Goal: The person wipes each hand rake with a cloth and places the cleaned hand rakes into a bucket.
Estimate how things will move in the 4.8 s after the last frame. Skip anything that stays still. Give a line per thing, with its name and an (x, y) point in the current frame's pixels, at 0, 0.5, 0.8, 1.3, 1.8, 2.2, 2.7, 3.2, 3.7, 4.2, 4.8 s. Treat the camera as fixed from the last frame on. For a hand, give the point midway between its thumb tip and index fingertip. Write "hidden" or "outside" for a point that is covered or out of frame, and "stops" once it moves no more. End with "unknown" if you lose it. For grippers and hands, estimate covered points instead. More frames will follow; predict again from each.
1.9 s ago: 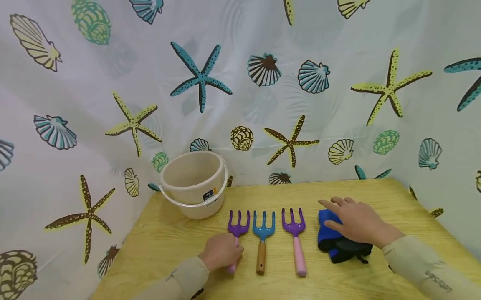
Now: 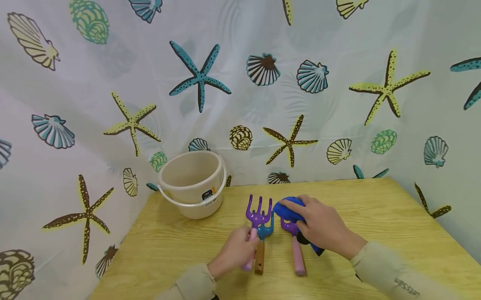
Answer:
purple hand rake with pink handle: (256, 224) (258, 234) (262, 234) (265, 233) (264, 234) (265, 235) (261, 232) (267, 236) (265, 236) (271, 236) (265, 237)
blue and black cloth: (298, 221) (280, 236) (281, 229) (288, 221) (285, 228) (291, 220) (279, 226) (288, 211) (274, 224) (284, 209) (280, 230)
left hand: (259, 233) (266, 242) (268, 242) (270, 243) (270, 242) (271, 243) (270, 236) (273, 244) (273, 242) (277, 246) (273, 242)
right hand: (287, 208) (267, 226) (271, 226) (278, 220) (277, 225) (284, 218) (272, 222) (280, 213) (270, 223) (273, 213) (275, 226)

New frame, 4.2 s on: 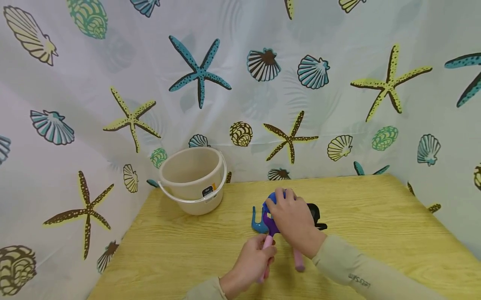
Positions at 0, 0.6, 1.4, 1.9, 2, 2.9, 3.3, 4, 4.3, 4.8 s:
blue and black cloth: (284, 206) (280, 227) (282, 226) (278, 225) (278, 225) (298, 212) (288, 222) (283, 225) (280, 223) (291, 207)
left hand: (276, 243) (273, 238) (274, 240) (271, 235) (270, 234) (273, 235) (270, 235) (271, 236) (273, 237) (278, 242)
right hand: (273, 209) (275, 223) (278, 225) (275, 225) (274, 227) (289, 214) (282, 219) (278, 225) (275, 222) (281, 210)

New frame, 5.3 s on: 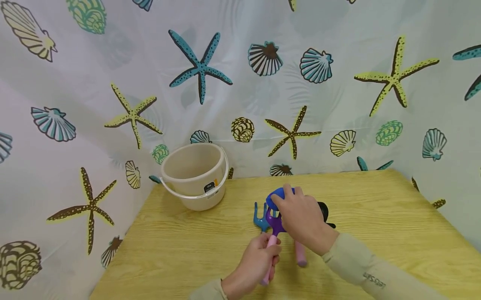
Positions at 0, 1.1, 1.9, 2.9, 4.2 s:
purple hand rake with pink handle: (275, 232) (269, 232) (268, 231) (266, 228) (265, 226)
blue and black cloth: (284, 203) (278, 222) (279, 223) (282, 221) (284, 224)
left hand: (281, 240) (277, 237) (277, 237) (275, 233) (274, 230)
right hand: (277, 202) (273, 218) (277, 226) (277, 219) (277, 218)

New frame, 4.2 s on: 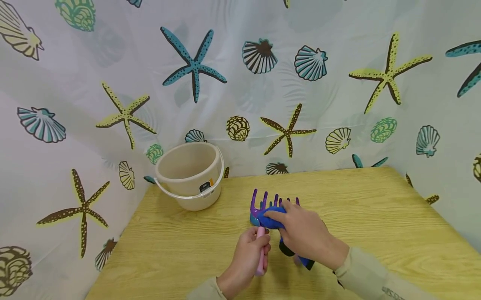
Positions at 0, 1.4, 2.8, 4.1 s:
purple hand rake with pink handle: (262, 225) (269, 231) (270, 233) (265, 227)
blue and black cloth: (280, 223) (279, 211) (275, 220) (291, 218)
left hand: (271, 229) (276, 238) (277, 239) (273, 232)
right hand: (273, 217) (273, 210) (269, 221) (285, 216)

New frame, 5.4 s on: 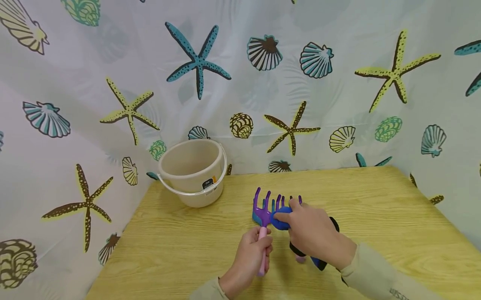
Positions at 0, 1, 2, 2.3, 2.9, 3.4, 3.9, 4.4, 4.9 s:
purple hand rake with pink handle: (265, 224) (271, 227) (270, 229) (270, 232) (271, 230) (271, 230) (276, 235) (276, 233) (281, 236)
blue and black cloth: (288, 222) (290, 203) (292, 223) (285, 229) (296, 221) (290, 226) (279, 215) (279, 215) (286, 220)
left hand: (273, 230) (279, 235) (277, 235) (278, 237) (279, 237) (279, 237) (282, 242) (283, 240) (287, 243)
right hand: (283, 216) (283, 205) (287, 223) (281, 224) (291, 216) (286, 222) (273, 214) (274, 212) (279, 219)

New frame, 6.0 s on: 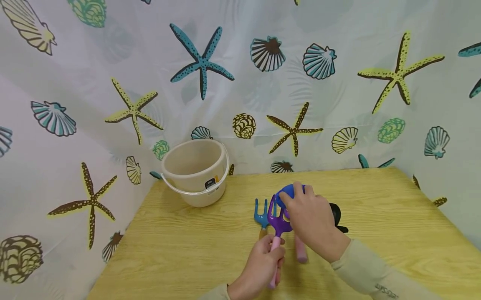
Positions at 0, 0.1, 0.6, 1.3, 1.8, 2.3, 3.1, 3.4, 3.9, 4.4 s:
purple hand rake with pink handle: (278, 233) (279, 233) (278, 232) (274, 228) (272, 225) (270, 224) (271, 225) (269, 223) (277, 231) (274, 230)
blue and black cloth: (295, 201) (290, 203) (281, 214) (290, 218) (290, 216) (294, 214) (287, 222) (286, 215) (280, 215) (292, 224)
left hand: (285, 240) (287, 241) (286, 238) (282, 233) (280, 230) (279, 230) (280, 231) (277, 228) (285, 237) (282, 236)
right hand: (283, 202) (280, 204) (274, 217) (286, 218) (286, 217) (288, 212) (281, 220) (280, 217) (271, 216) (288, 221)

